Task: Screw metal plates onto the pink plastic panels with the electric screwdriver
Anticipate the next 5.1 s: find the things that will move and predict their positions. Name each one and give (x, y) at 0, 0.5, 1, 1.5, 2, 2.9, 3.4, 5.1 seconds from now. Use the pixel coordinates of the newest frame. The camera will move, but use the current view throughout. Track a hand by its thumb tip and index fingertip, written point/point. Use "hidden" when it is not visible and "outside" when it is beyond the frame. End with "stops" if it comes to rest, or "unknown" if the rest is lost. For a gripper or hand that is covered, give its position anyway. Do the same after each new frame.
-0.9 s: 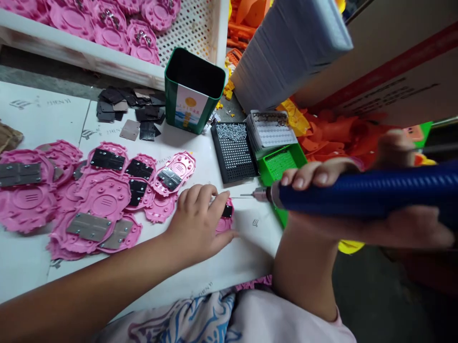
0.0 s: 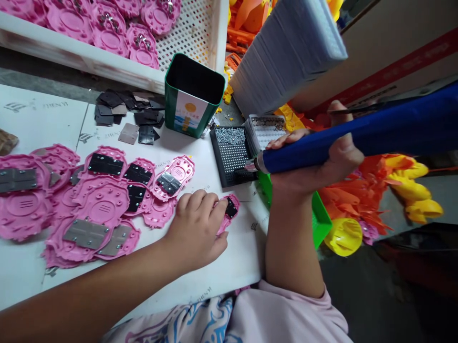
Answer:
blue electric screwdriver: (354, 136) (356, 136) (349, 182) (326, 192) (316, 198) (356, 206) (380, 197) hidden
pink plastic panel with black plate: (226, 212) (227, 212) (227, 212) (227, 212) (227, 212) (229, 222) (115, 202) (141, 177)
left hand: (222, 226)/(225, 204) (222, 228)/(222, 206) (223, 225)/(223, 202) (223, 225)/(221, 204) (224, 226)/(222, 208) (232, 239)/(230, 212) (120, 215)/(100, 179) unknown
right hand: (344, 134)/(312, 142) (347, 132)/(313, 133) (411, 191)/(368, 143) (363, 204)/(333, 162) (338, 209)/(322, 172) (415, 228)/(381, 169) (392, 204)/(363, 159) unknown

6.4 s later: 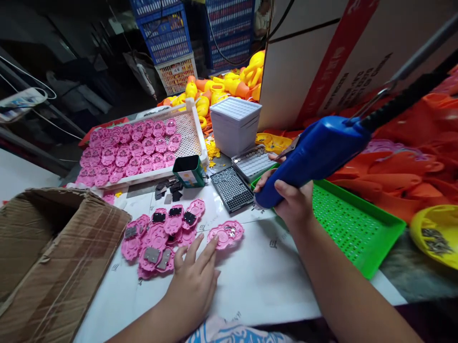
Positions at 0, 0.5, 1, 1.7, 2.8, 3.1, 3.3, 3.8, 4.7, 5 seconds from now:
blue electric screwdriver: (313, 158) (313, 155) (320, 144) (320, 150) (288, 170) (264, 173) (259, 172) (262, 174) (266, 178) (267, 179)
pink plastic panel: (226, 234) (234, 239) stops
black metal plate: hidden hidden (176, 190) (239, 236) (237, 234) stops
left hand: (212, 266)/(218, 253) (194, 233)/(199, 233) (183, 197)/(174, 191) (232, 243)/(241, 244) (237, 244)/(238, 239) stops
right hand: (269, 180)/(270, 174) (270, 179)/(271, 161) (271, 176)/(268, 180) (276, 177)/(270, 172) (262, 173)/(272, 160) (261, 175)/(263, 157) (254, 181)/(258, 155) (263, 179)/(260, 159) (271, 177)/(266, 172) (270, 179)/(266, 161)

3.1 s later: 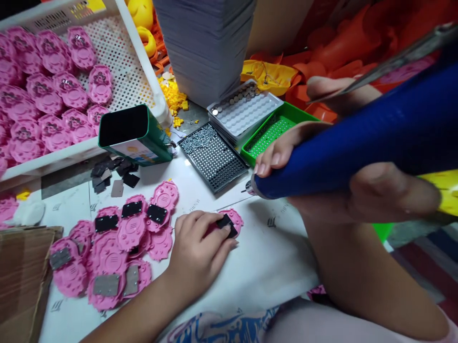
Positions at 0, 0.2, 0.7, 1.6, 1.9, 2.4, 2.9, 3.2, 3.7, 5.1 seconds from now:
blue electric screwdriver: hidden hidden hidden (333, 155) (329, 156) (347, 151) hidden (284, 68) (292, 62) (317, 236)
black metal plate: (227, 226) (226, 226) (225, 230) (225, 229) (225, 228) (225, 236) stops
left hand: (230, 236)/(230, 231) (227, 236)/(229, 233) (224, 239)/(228, 235) (226, 237)/(228, 235) (227, 236)/(228, 233) (226, 236)/(228, 232) (228, 244)/(232, 240) (228, 244)/(230, 243) (228, 245)/(231, 245) (232, 246)/(231, 245)

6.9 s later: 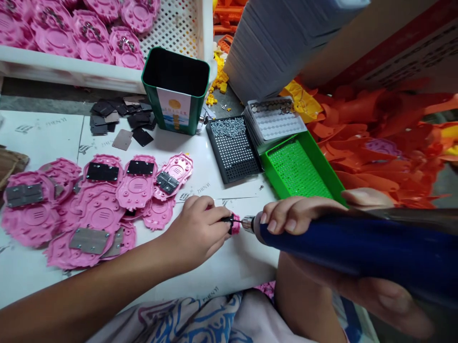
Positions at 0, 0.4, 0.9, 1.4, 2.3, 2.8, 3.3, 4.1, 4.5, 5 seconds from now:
blue electric screwdriver: hidden hidden outside (419, 102) (394, 223) (404, 226) hidden (346, 213) (339, 211) (330, 215)
pink plastic panel: (227, 225) (227, 225) (221, 229) (221, 224) (217, 238) (218, 234) (218, 233) (219, 231) stops
left hand: (230, 231)/(228, 234) (231, 231)/(227, 234) (223, 235)/(227, 221) (220, 227)/(225, 219) (228, 226)/(234, 217) (227, 222)/(225, 226) (232, 229)/(224, 217) (224, 223)/(220, 215) stops

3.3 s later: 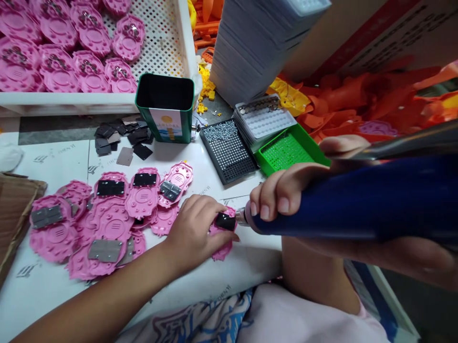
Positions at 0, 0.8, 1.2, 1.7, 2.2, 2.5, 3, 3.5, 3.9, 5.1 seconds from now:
blue electric screwdriver: (358, 205) (316, 198) (312, 197) (305, 202) (301, 204) (309, 207) (323, 201) (349, 101) (339, 107) (330, 206)
left hand: (235, 228)/(226, 218) (227, 223)/(223, 216) (228, 224)/(223, 215) (228, 225)/(224, 213) (228, 226)/(224, 215) (232, 271)/(227, 215) (231, 267)/(227, 213) (229, 269)/(231, 214) (231, 267)/(230, 214) (234, 254)/(227, 207)

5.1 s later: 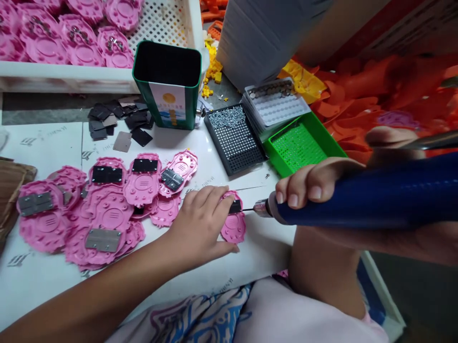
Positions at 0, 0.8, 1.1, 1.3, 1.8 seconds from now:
blue electric screwdriver: (369, 198) (345, 205) (370, 211) (401, 152) (377, 74)

